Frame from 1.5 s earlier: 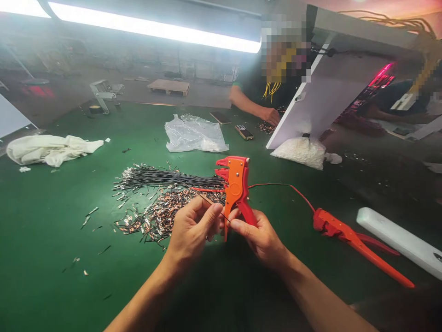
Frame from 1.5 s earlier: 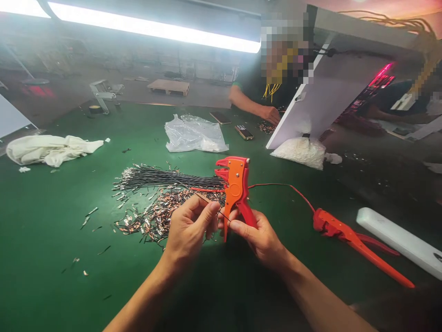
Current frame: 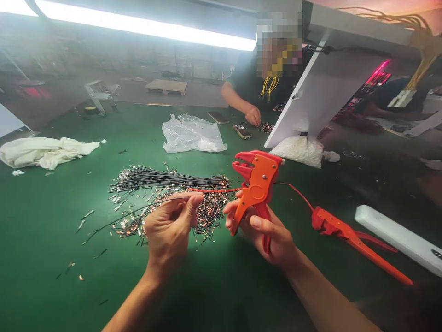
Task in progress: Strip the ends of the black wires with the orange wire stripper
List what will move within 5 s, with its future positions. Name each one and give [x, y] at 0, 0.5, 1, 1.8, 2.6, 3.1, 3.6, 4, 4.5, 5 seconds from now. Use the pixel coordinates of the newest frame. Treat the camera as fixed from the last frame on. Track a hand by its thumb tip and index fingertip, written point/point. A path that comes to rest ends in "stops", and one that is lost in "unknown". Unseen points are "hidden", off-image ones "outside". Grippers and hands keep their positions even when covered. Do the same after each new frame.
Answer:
orange wire stripper: [258, 191] [249, 197] [238, 202] [247, 201] [236, 211] [234, 213] [235, 215] [233, 214] [234, 212] [239, 198]
thin black wire: [144, 208] [157, 218] [161, 220] [123, 215] [114, 239] [114, 245] [114, 249] [114, 254] [112, 248] [112, 247]
left hand: [200, 198]/[200, 199] [210, 205]/[212, 205] [212, 205]/[217, 203] [155, 188]/[172, 209] [162, 196]/[180, 214] [167, 200]/[182, 217] [166, 203]/[181, 216] [168, 208]/[182, 220] [161, 204]/[179, 219] [164, 204]/[180, 219]
right hand: [249, 220]/[237, 204] [242, 236]/[224, 203] [236, 241]/[215, 216] [244, 237]/[223, 213] [240, 246]/[216, 223] [239, 250]/[214, 224] [239, 255]/[214, 227] [238, 252]/[213, 226] [240, 250]/[215, 226] [239, 224]/[224, 208]

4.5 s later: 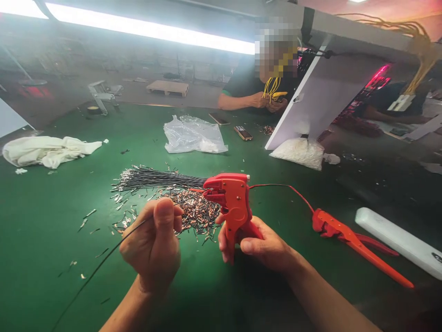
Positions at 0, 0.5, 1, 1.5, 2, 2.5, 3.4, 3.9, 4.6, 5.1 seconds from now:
orange wire stripper: [235, 212] [241, 198] [242, 202] [249, 196] [248, 197] [246, 196] [251, 200] [245, 209] [239, 214] [239, 214]
thin black wire: [117, 245] [117, 245] [153, 261] [160, 256] [161, 253] [158, 256] [150, 249] [128, 249] [154, 249] [150, 252]
left hand: [165, 203]/[182, 218] [168, 203]/[183, 219] [213, 219]/[219, 233] [216, 218]/[218, 236] [218, 219]/[222, 232] [218, 220]/[218, 241] [192, 210]/[200, 224] [173, 203]/[187, 218] [188, 212]/[196, 219] [188, 213]/[197, 222]
right hand: [242, 250]/[217, 226] [241, 225]/[226, 209] [246, 235]/[222, 207] [250, 227]/[228, 207] [246, 226]/[229, 210] [245, 224]/[229, 209] [250, 233]/[227, 207] [251, 246]/[224, 224] [248, 249]/[221, 229] [243, 252]/[224, 232]

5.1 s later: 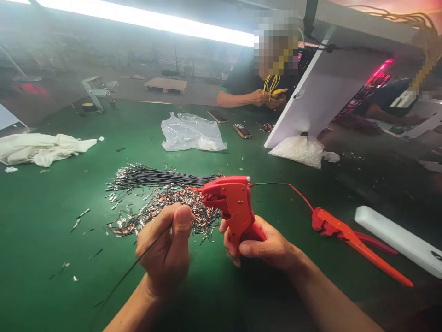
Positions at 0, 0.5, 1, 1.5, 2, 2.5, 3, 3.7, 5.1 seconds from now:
orange wire stripper: [238, 214] [241, 212] [265, 192] [245, 202] [254, 190] [268, 182] [259, 188] [246, 201] [238, 204]
thin black wire: [143, 255] [143, 252] [146, 254] [163, 255] [138, 250] [154, 269] [154, 268] [158, 246] [174, 187]
left hand: [184, 213]/[193, 223] [183, 211]/[192, 222] [193, 208]/[198, 223] [211, 213]/[212, 234] [184, 202]/[197, 216] [199, 212]/[203, 229] [194, 212]/[196, 213] [209, 208]/[211, 207] [193, 190]/[191, 208]
right hand: [241, 253]/[222, 233] [240, 253]/[227, 235] [258, 219]/[240, 200] [244, 235]/[219, 209] [248, 212]/[235, 189] [260, 199]/[251, 176] [254, 209]/[242, 183] [251, 229]/[225, 205] [251, 228]/[220, 211]

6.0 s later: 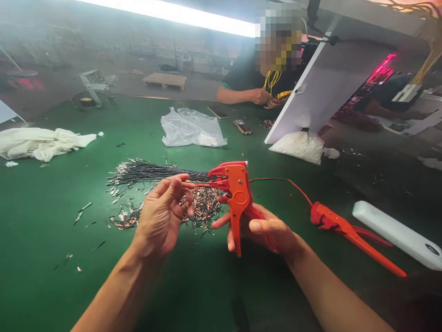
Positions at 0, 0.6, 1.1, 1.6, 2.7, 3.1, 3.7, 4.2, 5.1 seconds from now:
orange wire stripper: [239, 198] [250, 186] [244, 190] [239, 193] [239, 198] stops
thin black wire: [169, 182] [172, 180] [170, 193] [176, 200] [133, 202] [144, 227] [160, 240] [164, 240] [175, 246]
left hand: [185, 180]/[186, 179] [193, 183]/[195, 183] [207, 193]/[210, 191] [218, 201]/[221, 196] [174, 183]/[174, 176] [189, 198]/[191, 189] [203, 208]/[205, 203] [207, 210]/[211, 203] [216, 211]/[221, 206]
right hand: [248, 227]/[219, 205] [251, 209]/[232, 190] [246, 219]/[228, 201] [244, 225]/[227, 208] [237, 235]/[222, 211] [238, 228]/[222, 211] [242, 228]/[224, 218] [239, 231]/[223, 220] [237, 216]/[229, 225]

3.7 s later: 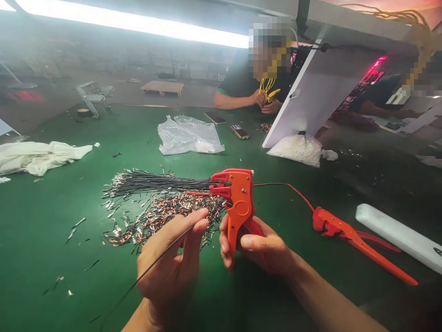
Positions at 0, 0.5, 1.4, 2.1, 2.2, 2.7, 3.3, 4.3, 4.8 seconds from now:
orange wire stripper: [240, 207] [237, 208] [239, 209] [244, 212] [244, 216] [238, 222] stops
thin black wire: [155, 262] [160, 262] [171, 268] [111, 219] [110, 221] [120, 227] [131, 222] [130, 221] [142, 202]
left hand: [201, 224]/[203, 217] [205, 225]/[208, 218] [214, 226]/[220, 220] [161, 191]/[170, 190] [163, 191]/[172, 192] [172, 196]/[183, 196] [181, 196]/[189, 199] [187, 196]/[190, 213] [189, 196]/[192, 221]
right hand: [243, 244]/[224, 232] [240, 247]/[222, 233] [236, 229]/[229, 238] [245, 240]/[226, 234] [242, 245]/[223, 237] [241, 260]/[220, 247] [238, 261]/[222, 251] [234, 249]/[239, 259] [242, 250]/[227, 253]

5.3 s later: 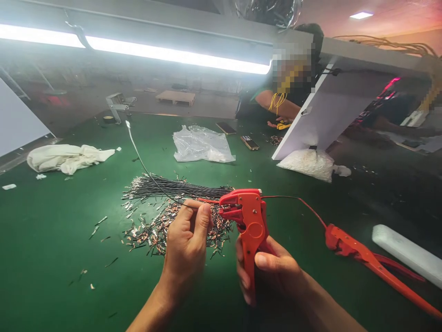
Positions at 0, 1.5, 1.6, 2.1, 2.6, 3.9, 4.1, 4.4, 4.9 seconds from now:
orange wire stripper: [253, 230] [257, 235] [255, 235] [260, 218] [270, 211] [251, 241] stops
thin black wire: [162, 191] [179, 204] [179, 204] [175, 204] [177, 201] [162, 220] stops
right hand: [255, 259]/[240, 259] [253, 262]/[250, 273] [252, 264]/[248, 276] [259, 242]/[240, 239] [260, 241]/[250, 227] [245, 294]/[230, 272] [245, 296]/[231, 274] [244, 297]/[229, 275] [245, 293]/[230, 276]

